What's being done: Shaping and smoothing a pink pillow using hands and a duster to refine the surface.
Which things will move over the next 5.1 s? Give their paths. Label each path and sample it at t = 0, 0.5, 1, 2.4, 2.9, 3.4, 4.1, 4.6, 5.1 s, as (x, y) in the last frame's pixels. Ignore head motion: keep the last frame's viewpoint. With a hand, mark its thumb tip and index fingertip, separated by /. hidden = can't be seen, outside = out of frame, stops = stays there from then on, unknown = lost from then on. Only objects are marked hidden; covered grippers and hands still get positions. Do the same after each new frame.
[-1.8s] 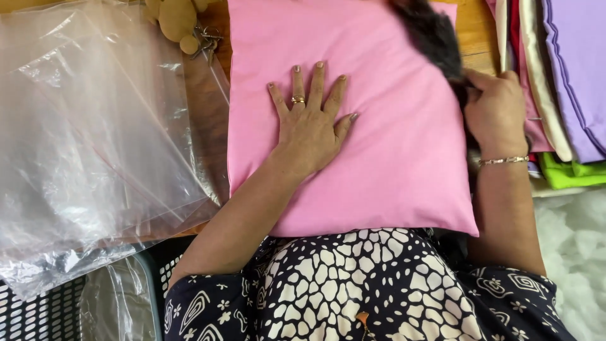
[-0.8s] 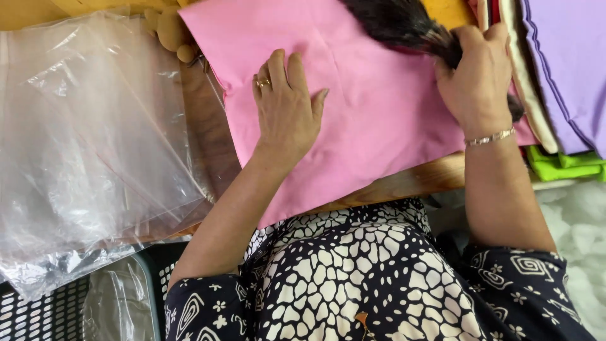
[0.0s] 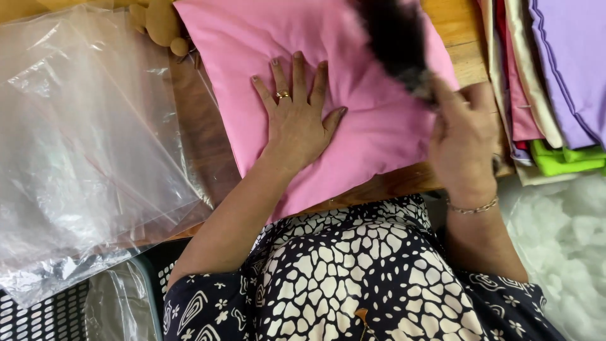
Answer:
pink square pillow: (336, 81) (341, 81) (330, 86) (334, 115) (337, 117) (337, 117) (383, 50) (339, 116) (339, 114)
dark feather duster: (405, 62) (438, 28) (405, 48) (369, 48) (365, 81) (472, 35) (495, 105) (495, 105) (483, 27)
left hand: (345, 108)/(323, 62) (346, 116)/(330, 71) (344, 119)/(328, 75) (377, 153)/(376, 109) (381, 152)/(379, 107) (310, 69)/(265, 47) (298, 60)/outside (281, 90)/(271, 88) (379, 175)/(361, 131)
right hand: (442, 116)/(434, 78) (465, 71)/(458, 40) (428, 83)/(432, 68) (412, 66)/(395, 50) (418, 94)/(408, 70) (468, 62)/(493, 55) (503, 20)/outside (508, 85)/(511, 76) (515, 66)/(522, 46)

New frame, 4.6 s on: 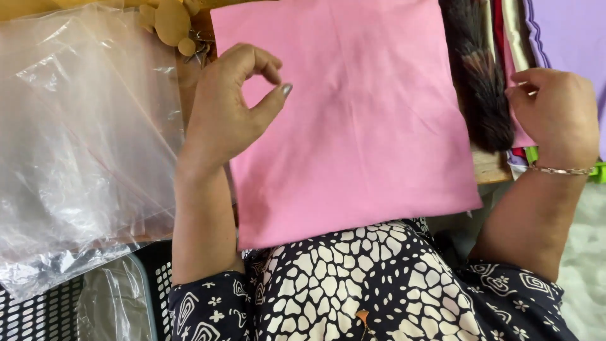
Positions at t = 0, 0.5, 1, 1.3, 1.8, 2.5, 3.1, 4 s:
dark feather duster: (476, 66) (486, 34) (414, 43) (456, 31) (357, 44) (325, 79) (426, 55) (428, 55)
left hand: (288, 89)/(279, 86) (380, 176)/(363, 134) (384, 161)/(384, 114) (387, 160)/(386, 114) (384, 161)/(384, 115) (383, 162)/(373, 116) stops
right hand: (506, 92)/(509, 84) (513, 74)/(520, 55) (453, 80)/(437, 58) (485, 61)/(478, 29) (397, 69)/(385, 55) (388, 111)/(371, 87) (445, 105)/(448, 80) (443, 100)/(451, 80)

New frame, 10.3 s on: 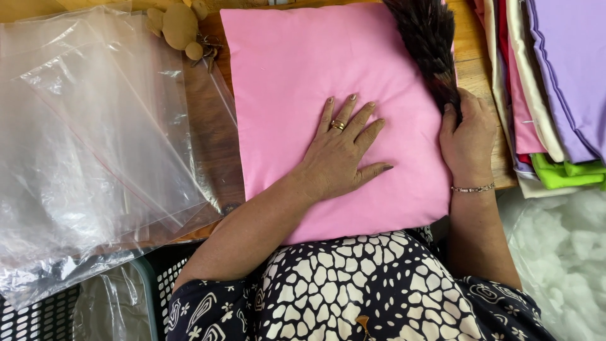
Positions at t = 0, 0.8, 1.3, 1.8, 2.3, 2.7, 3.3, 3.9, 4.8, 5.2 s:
pink square pillow: (344, 120) (344, 120) (344, 120) (344, 120) (348, 122) (370, 117) (363, 104) (361, 105) (326, 112) (329, 109)
dark feather duster: (435, 61) (439, 60) (435, 62) (433, 66) (423, 64) (457, 31) (472, 32) (487, 34) (412, 55) (419, 68)
left hand: (392, 166)/(384, 119) (391, 167)/(383, 118) (391, 164)/(382, 117) (363, 125)/(339, 84) (317, 101)/(313, 96) (353, 114)/(353, 121) (360, 133)/(342, 116) (377, 136)/(350, 86) (324, 102)/(314, 74) (327, 91)/(306, 56)
right hand: (451, 106)/(458, 88) (434, 106)/(470, 83) (418, 114)/(457, 90) (419, 114)/(455, 118) (436, 127)/(449, 114) (500, 53)/(505, 43) unknown

